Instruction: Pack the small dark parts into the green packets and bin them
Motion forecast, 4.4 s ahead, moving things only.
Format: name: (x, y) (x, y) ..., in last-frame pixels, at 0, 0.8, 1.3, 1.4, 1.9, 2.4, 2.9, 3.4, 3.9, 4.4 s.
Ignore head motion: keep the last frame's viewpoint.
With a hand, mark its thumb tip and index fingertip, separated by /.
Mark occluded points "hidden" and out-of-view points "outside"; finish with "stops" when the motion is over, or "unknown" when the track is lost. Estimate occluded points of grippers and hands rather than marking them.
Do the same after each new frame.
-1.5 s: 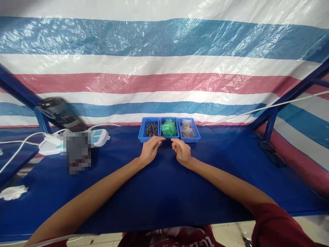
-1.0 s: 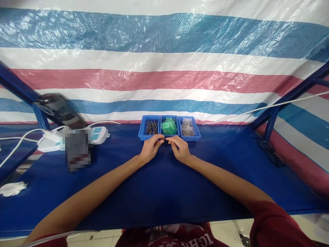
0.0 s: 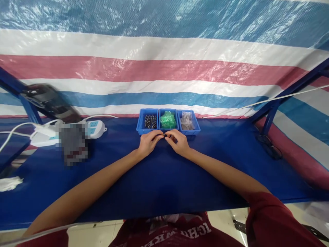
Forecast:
small dark part with metal tip: (164, 134) (163, 136) (161, 136) (161, 136) (159, 137) (159, 137) (159, 137) (159, 137) (156, 138) (159, 138)
small dark part with metal tip: (167, 135) (167, 145) (167, 151) (167, 151) hidden hidden hidden hidden (159, 138) (164, 136)
left hand: (162, 137)/(163, 134) (161, 137)/(161, 136) (163, 137)/(162, 135) (160, 135)/(160, 134) (157, 133)/(158, 132) (157, 133)/(158, 132) (157, 134)/(158, 133) (148, 123)/(148, 124) (156, 141)/(156, 138) (163, 138)/(163, 138)
right hand: (167, 138)/(165, 135) (164, 141)/(163, 140) (169, 136)/(166, 137) (168, 136)/(166, 137) (161, 150)/(163, 149) (166, 140)/(161, 139) (172, 128)/(169, 132) (164, 129)/(159, 128) (159, 141)/(160, 138) (166, 138)/(165, 139)

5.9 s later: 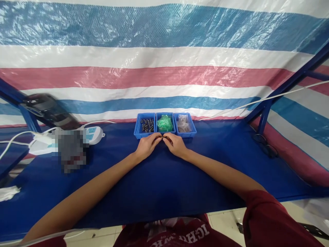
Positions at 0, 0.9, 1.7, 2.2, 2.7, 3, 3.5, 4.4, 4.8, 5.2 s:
left hand: (161, 140)/(162, 137) (161, 142)/(161, 137) (157, 139)/(161, 136) (157, 139)/(160, 136) (159, 140)/(162, 138) (159, 141)/(162, 138) (159, 141)/(162, 137) (158, 142)/(156, 144) (160, 142)/(158, 144) (158, 140)/(161, 137)
right hand: (164, 140)/(162, 138) (165, 139)/(162, 141) (165, 139)/(163, 141) (163, 143)/(161, 139) (162, 144)/(161, 140) (162, 144)/(160, 141) (165, 139)/(164, 139) (164, 140)/(165, 146) stops

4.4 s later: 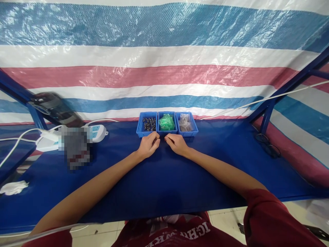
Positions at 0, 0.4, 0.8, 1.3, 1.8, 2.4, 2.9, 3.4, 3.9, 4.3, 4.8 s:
left hand: (159, 139)/(158, 142) (161, 140)/(159, 142) (159, 137)/(162, 135) (157, 137)/(162, 136) (157, 136)/(161, 135) (159, 137)/(161, 135) (158, 137)/(162, 135) stops

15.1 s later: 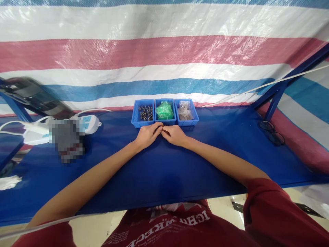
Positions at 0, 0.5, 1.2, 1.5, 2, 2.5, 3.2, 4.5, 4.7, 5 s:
right hand: (161, 132)/(163, 135) (161, 132)/(162, 135) (161, 132)/(162, 134) (163, 128)/(162, 131) (163, 127)/(163, 132) (164, 127)/(165, 136) (163, 129)/(162, 130) (164, 126)/(163, 129) (166, 124)/(167, 136) (166, 127)/(171, 138)

